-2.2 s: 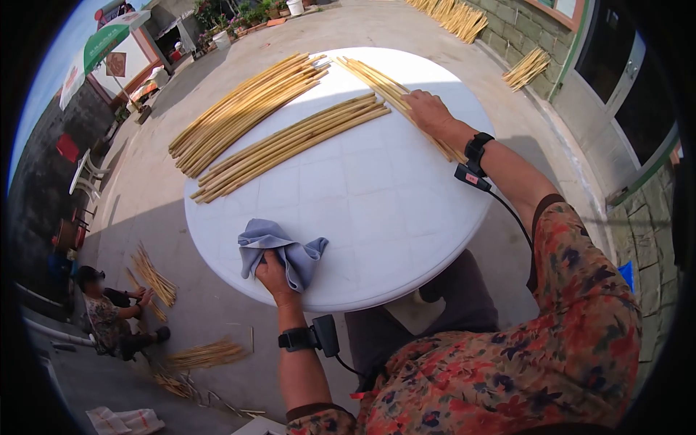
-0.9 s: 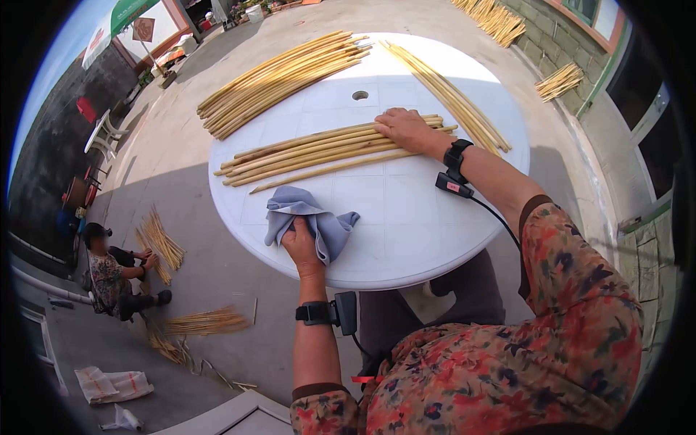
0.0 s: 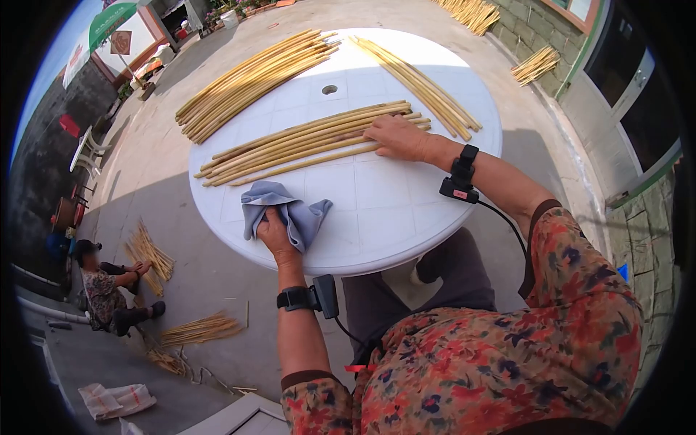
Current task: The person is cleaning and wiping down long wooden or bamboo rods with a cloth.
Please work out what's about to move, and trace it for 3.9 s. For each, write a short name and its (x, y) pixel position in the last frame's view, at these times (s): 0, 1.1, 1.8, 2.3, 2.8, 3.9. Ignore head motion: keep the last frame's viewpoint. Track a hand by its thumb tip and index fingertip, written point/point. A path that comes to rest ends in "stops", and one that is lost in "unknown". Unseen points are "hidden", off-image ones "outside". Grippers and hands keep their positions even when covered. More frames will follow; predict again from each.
blue-gray cloth: (285, 213) (332, 219) (303, 213) (285, 211) (284, 216) (320, 229)
pair of bamboo rods: (326, 153) (311, 192) (335, 234) (389, 257) (409, 251) (299, 215)
left hand: (263, 199)/(278, 198) (312, 225)/(323, 212) (286, 202)/(297, 194) (273, 197)/(278, 192) (261, 211)/(275, 198) (310, 232)/(309, 214)
right hand: (379, 147)/(372, 135) (379, 225)/(382, 214) (393, 258)/(393, 248) (465, 292)/(465, 274) (491, 290)/(489, 275) (373, 255)/(371, 236)

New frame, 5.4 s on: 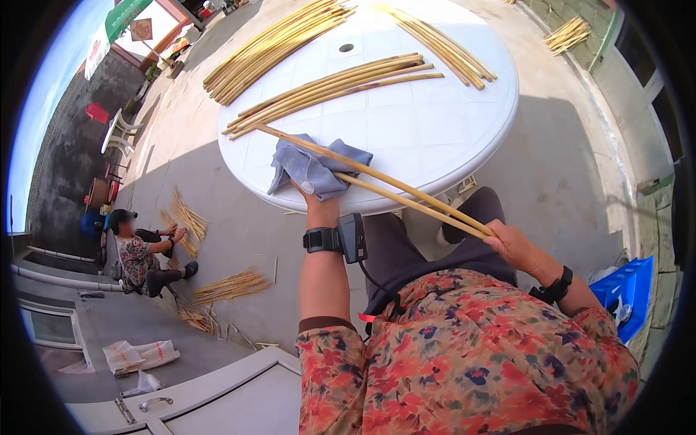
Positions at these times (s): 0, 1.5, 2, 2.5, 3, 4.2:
blue-gray cloth: hidden (362, 154) (359, 155) (368, 146) (366, 158) (356, 128)
pair of bamboo rods: (386, 187) (374, 175) (422, 195) (471, 161) (364, 126) (471, 190)
right hand: (485, 240)/(485, 232) (433, 220)/(430, 206) (503, 245)/(500, 232) (535, 253)/(531, 244) (423, 179)/(427, 179) (547, 267)/(543, 257)

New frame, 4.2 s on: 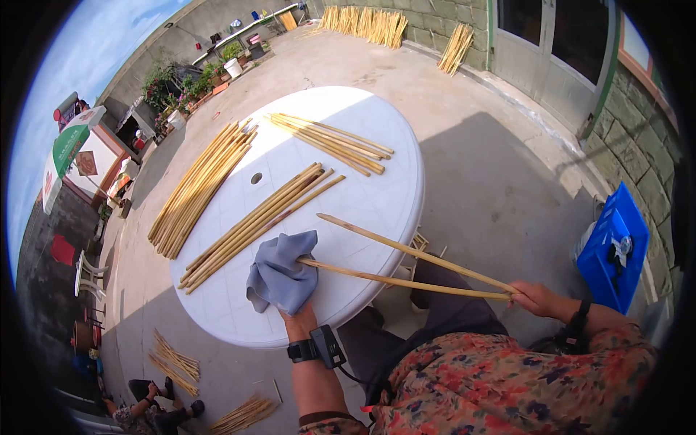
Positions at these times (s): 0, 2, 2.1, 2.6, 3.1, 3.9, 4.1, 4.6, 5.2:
blue-gray cloth: (283, 271) (280, 288) (281, 293) (306, 277) (280, 293) (283, 291) (283, 291) (285, 288) (303, 303)
pair of bamboo rods: (413, 270) (422, 285) (437, 245) (300, 281) (291, 294) (291, 290) (289, 291) (291, 287) (291, 275)
left hand: (303, 252)/(290, 244) (278, 272)/(283, 272) (295, 274)/(289, 276) (285, 268)/(297, 260) (266, 284)/(279, 270) (269, 278)/(277, 268) (266, 285)/(275, 273) (269, 283)/(276, 273) (295, 280)/(291, 269)
right hand: (516, 296)/(508, 289) (515, 306)/(509, 298) (524, 296)/(519, 287) (370, 298)/(361, 280) (454, 296)/(456, 285) (482, 301)/(485, 305) (479, 282)/(481, 278) (431, 281)/(426, 277) (406, 255)/(394, 251)

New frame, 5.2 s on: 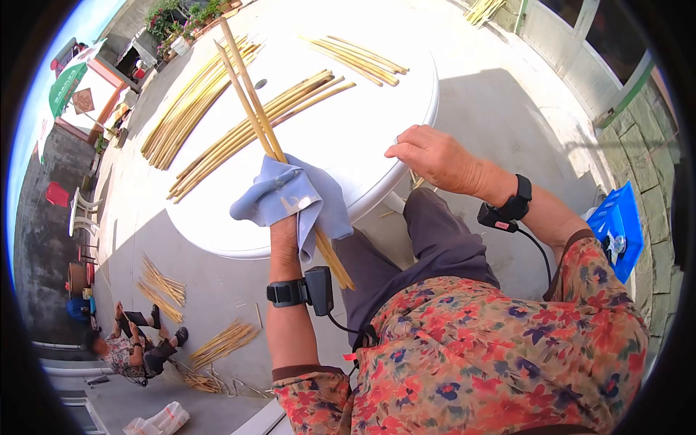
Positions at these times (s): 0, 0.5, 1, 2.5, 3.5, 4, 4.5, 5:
blue-gray cloth: (291, 201) (333, 229) (296, 258) (289, 187) (261, 185) (273, 184) (288, 184) (271, 194)
pair of bamboo rods: (283, 169) (379, 179) (408, 171) (276, 174) (404, 145) (356, 124) (266, 180) (244, 200)
left hand: (286, 173)/(283, 164) (348, 218)/(341, 194) (305, 263)/(299, 239) (269, 174)/(288, 160) (235, 192)/(248, 178) unknown
right hand: (411, 158)/(398, 150) (398, 122)/(383, 119) (481, 94)/(471, 90) (328, 207)/(327, 198) (492, 226)/(487, 217) (451, 179)/(449, 201) (322, 188)/(327, 227) (325, 233)/(319, 204)

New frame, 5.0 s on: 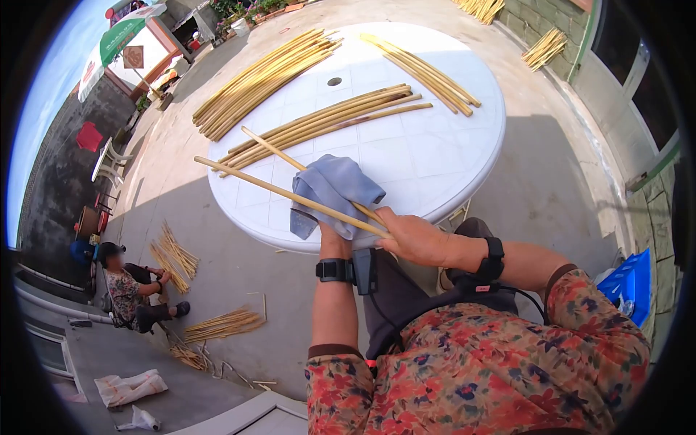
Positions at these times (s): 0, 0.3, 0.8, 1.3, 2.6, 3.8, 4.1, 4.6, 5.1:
blue-gray cloth: (335, 194) (329, 197) (327, 196) (323, 181) (332, 200) (339, 184) (350, 187) stops
pair of bamboo rods: (313, 192) (322, 194) (403, 226) (465, 197) (328, 185) (451, 156) (367, 130) (335, 163) (343, 159)
left hand: (334, 183)/(339, 182) (326, 183)/(336, 180) (310, 193)/(321, 188) (332, 182)/(320, 171) (317, 183)/(332, 173) (341, 179)/(336, 160) (353, 183)/(350, 161) (335, 176)/(345, 170) (345, 179)/(351, 172)
right hand: (380, 239)/(380, 213) (409, 243)/(403, 223) (494, 287)/(486, 268) (529, 277)/(524, 268) (408, 232)/(413, 231) (525, 241)/(517, 228) (450, 187)/(440, 167) (397, 212)/(390, 185) (401, 208)/(400, 210)

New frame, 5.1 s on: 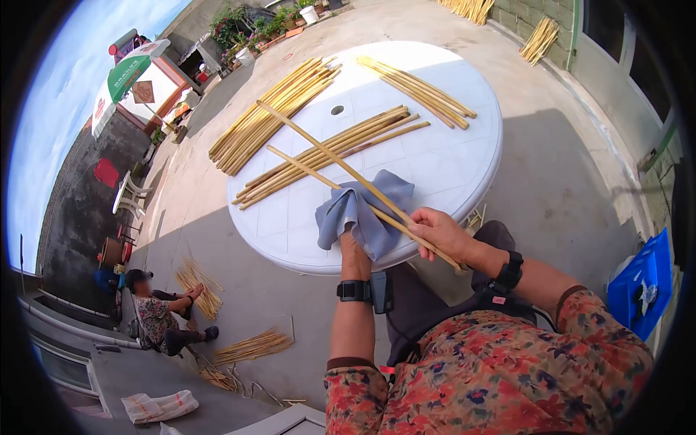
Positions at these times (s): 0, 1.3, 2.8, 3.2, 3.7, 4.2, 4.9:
blue-gray cloth: (362, 213) (309, 232) (312, 248) stops
pair of bamboo rods: (352, 185) (467, 218) (413, 79) (421, 80) hidden hidden hidden
small bundle of bamboo rods: (422, 91) (422, 91) (422, 91) (422, 91) (417, 80) (407, 76) (419, 78)
left hand: (356, 203)/(362, 196) (292, 219)/(296, 212) (310, 238)/(297, 230) (309, 237)/(298, 228) (310, 236)/(297, 228) stops
right hand: (410, 225)/(410, 228) (528, 283)/(530, 275) (435, 87)/(439, 82) (444, 83)/(440, 80) (446, 78)/(437, 72) (430, 90)/(424, 86) (390, 134)/(389, 124)

